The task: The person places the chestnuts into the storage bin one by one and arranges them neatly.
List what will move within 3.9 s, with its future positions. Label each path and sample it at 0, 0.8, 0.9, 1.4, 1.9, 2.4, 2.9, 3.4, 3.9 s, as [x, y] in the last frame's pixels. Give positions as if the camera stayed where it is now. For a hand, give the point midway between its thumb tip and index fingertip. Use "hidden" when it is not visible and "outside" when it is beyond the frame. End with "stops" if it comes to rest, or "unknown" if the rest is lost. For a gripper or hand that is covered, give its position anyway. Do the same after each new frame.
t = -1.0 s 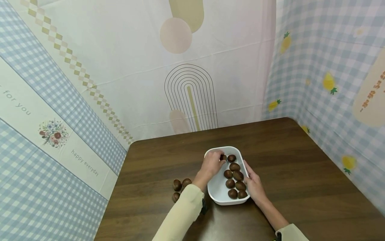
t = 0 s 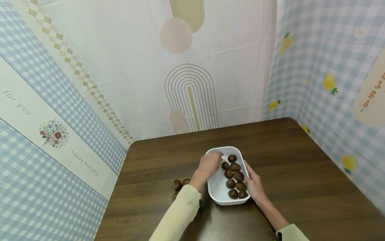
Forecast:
brown chestnut: [177, 183] [177, 183] [177, 183] [177, 183] [177, 184] [177, 183] [177, 183] [178, 177] [185, 164]
left hand: [223, 156] [192, 156] [189, 159] [181, 173] [179, 180] [180, 182] [180, 182] [181, 176] [188, 163]

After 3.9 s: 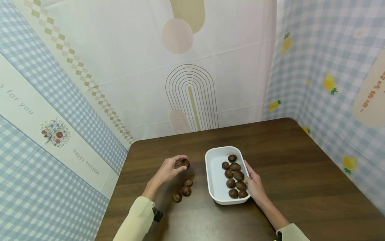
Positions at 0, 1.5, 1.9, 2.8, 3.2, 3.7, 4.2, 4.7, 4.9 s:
brown chestnut: [185, 163] [215, 150] [220, 154] [224, 159] stops
left hand: [188, 162] [218, 147] [222, 150] [223, 156] [224, 151] [207, 148] [193, 165] [188, 184] [187, 186]

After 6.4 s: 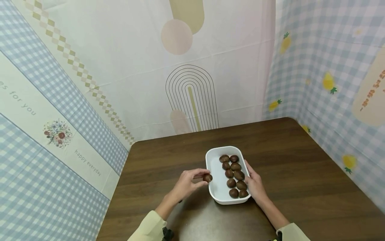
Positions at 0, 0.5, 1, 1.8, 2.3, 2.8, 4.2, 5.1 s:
brown chestnut: [208, 177] [218, 179] [223, 185] [225, 195] stops
brown chestnut: [178, 197] [178, 197] [178, 197] [178, 197] [178, 197] [178, 197] [187, 199] [206, 172]
left hand: [210, 178] [221, 178] [226, 184] [229, 188] [194, 161] [173, 178] [191, 198] [211, 173]

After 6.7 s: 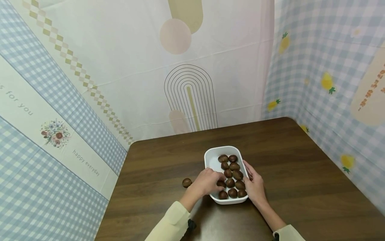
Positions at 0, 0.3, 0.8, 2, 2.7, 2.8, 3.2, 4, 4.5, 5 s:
brown chestnut: [186, 183] [186, 183] [186, 183] [187, 182] [187, 183] [187, 183] [188, 184] [196, 170] [205, 163] [214, 165]
left hand: [225, 185] [227, 181] [204, 165] [189, 179] [190, 180] [189, 181] [190, 182] [198, 169] [208, 162] [217, 163]

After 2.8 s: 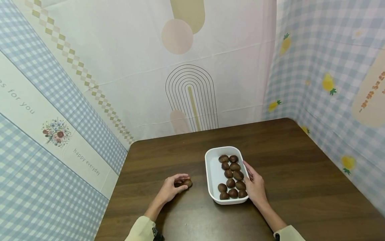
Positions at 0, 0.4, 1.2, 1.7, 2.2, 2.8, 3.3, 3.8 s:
brown chestnut: [188, 183] [188, 184] [197, 170] [205, 163] [215, 165] [219, 167] [221, 170] [220, 173]
left hand: [190, 181] [190, 182] [198, 169] [208, 162] [217, 163] [221, 164] [225, 168] [223, 173]

